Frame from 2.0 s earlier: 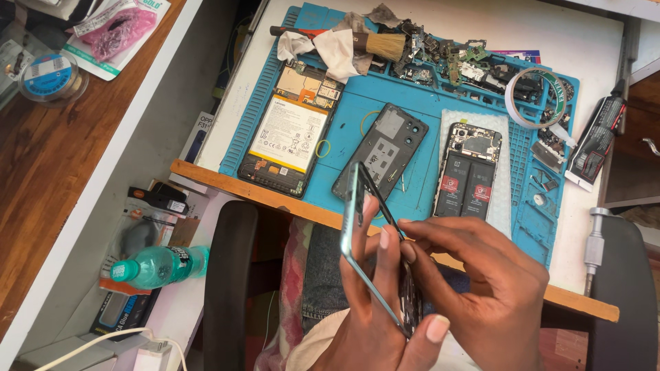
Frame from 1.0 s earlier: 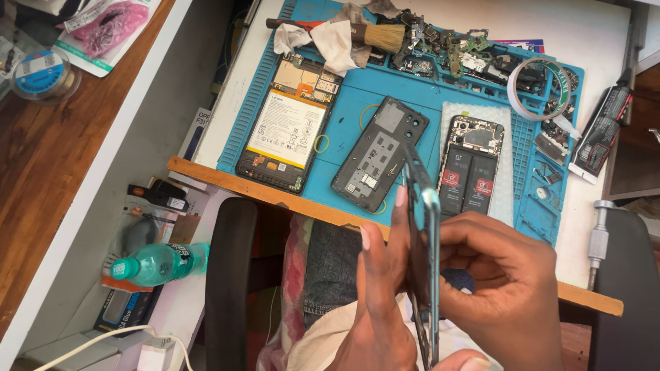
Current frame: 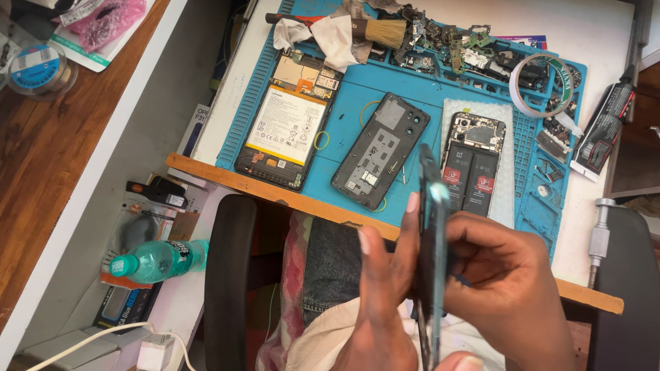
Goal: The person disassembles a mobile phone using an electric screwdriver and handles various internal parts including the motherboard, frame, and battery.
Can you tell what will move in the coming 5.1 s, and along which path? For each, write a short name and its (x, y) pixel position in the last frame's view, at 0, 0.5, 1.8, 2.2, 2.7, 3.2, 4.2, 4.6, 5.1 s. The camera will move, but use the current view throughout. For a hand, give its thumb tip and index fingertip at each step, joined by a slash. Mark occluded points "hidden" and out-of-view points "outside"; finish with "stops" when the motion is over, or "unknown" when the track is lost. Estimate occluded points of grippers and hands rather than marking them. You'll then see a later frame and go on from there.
teal-edged phone midframe with black flap: (433, 258) (424, 257) (402, 246) (392, 243) (412, 252) (409, 252) (419, 258) (415, 253) (425, 253)
left hand: (459, 367)/(359, 236) (461, 359)/(352, 226) (423, 325)/(337, 220) (422, 338)/(325, 227) (426, 352)/(336, 234) (414, 359)/(332, 237) (409, 357)/(337, 232) (418, 353)/(337, 231) (433, 344)/(346, 229)
right hand: (428, 273)/(424, 239) (439, 269)/(433, 247) (434, 269)/(424, 246) (430, 278)/(428, 242) (433, 262)/(434, 224) (425, 256)/(427, 230) (432, 260)/(429, 240) (429, 264)/(425, 238) (428, 270)/(424, 236)

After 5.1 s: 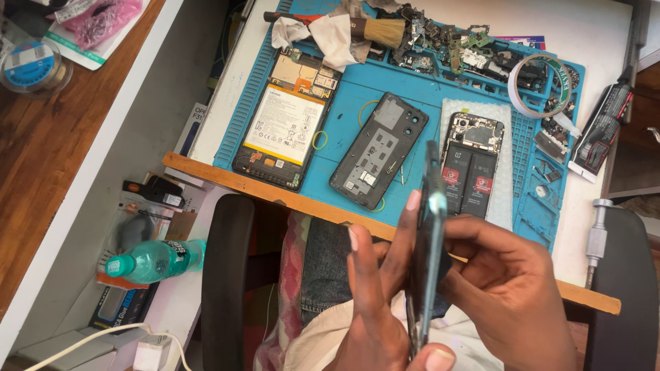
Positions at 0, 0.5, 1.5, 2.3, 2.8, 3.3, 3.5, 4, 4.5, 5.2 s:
teal-edged phone midframe with black flap: (428, 253) (427, 253) (438, 269) (437, 273) (417, 263) (425, 264) (433, 269) (436, 269) (415, 248) (370, 235)
left hand: (438, 346)/(349, 227) (441, 348)/(351, 223) (431, 367)/(353, 238) (439, 369)/(351, 236) (418, 365)/(348, 239) (421, 363)/(349, 235) (422, 367)/(355, 239) (423, 365)/(353, 234) (416, 342)/(344, 228) (380, 301)/(316, 203)
right hand: (430, 269)/(426, 235) (432, 268)/(428, 232) (436, 258)/(440, 235) (438, 255)/(437, 238) (430, 267)/(435, 236) (433, 263)/(436, 236) (437, 256)/(440, 239) (432, 268)/(436, 242) (436, 258)/(423, 239) (426, 275)/(419, 230)

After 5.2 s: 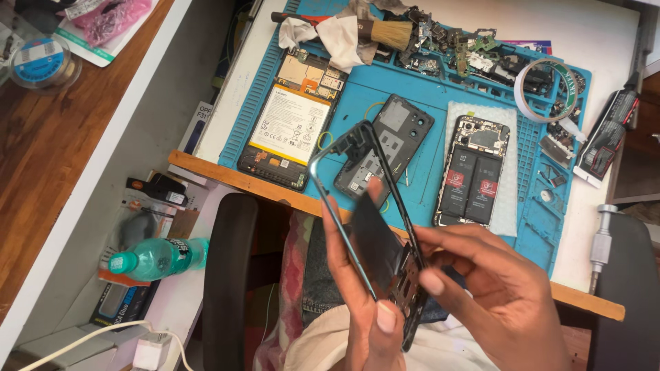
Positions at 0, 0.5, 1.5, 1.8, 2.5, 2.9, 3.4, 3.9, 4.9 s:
teal-edged phone midframe with black flap: (373, 235) (414, 274) (532, 287) (524, 284) (513, 288) (516, 293) (523, 295) (517, 294) (521, 310)
left hand: (383, 298)/(320, 204) (395, 271)/(301, 187) (456, 260)/(458, 232) (461, 253)/(463, 233) (460, 263)/(459, 237) (463, 264)/(459, 243) (459, 264)/(463, 259) (457, 268)/(456, 249) (451, 268)/(460, 266)
right hand: (428, 276)/(421, 232) (482, 250)/(468, 227) (634, 280)/(544, 156) (610, 282)/(530, 164) (582, 284)/(516, 167) (597, 289)/(515, 170) (619, 303)/(518, 172) (595, 303)/(514, 178) (590, 224)/(512, 183)

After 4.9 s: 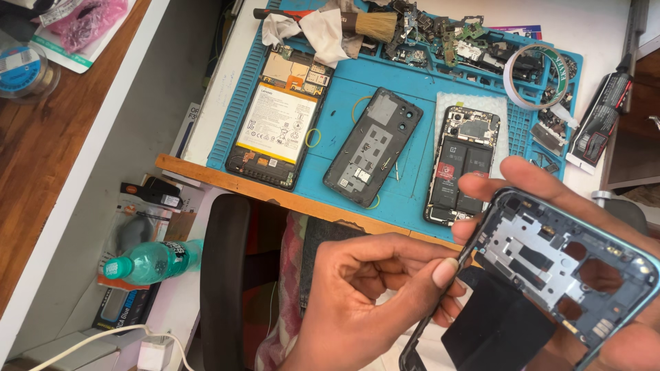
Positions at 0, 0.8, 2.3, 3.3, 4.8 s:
teal-edged phone midframe with black flap: (516, 309) (516, 302) (538, 317) (536, 314) (525, 317)
left hand: (442, 268)/(452, 265) (445, 274)/(441, 249) (460, 292)/(459, 275) (459, 290)/(463, 260) (454, 277)/(452, 255)
right hand: (588, 218)/(508, 176) (576, 339)/(507, 183) (600, 291)/(533, 201) (603, 300)/(535, 197) (554, 316)/(519, 223)

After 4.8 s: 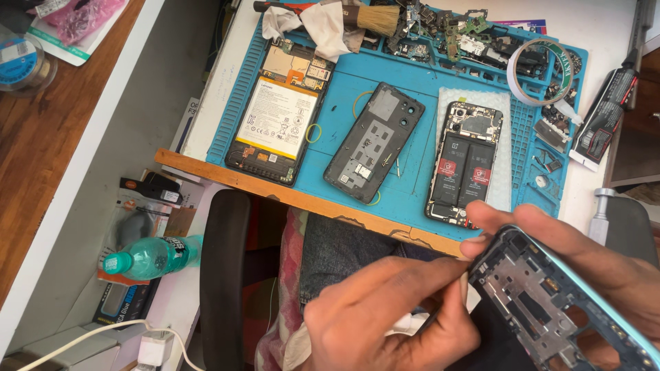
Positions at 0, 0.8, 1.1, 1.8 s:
right hand: (559, 318)/(525, 223) (562, 287)/(517, 224) (568, 266)/(515, 221) (518, 214)/(466, 222)

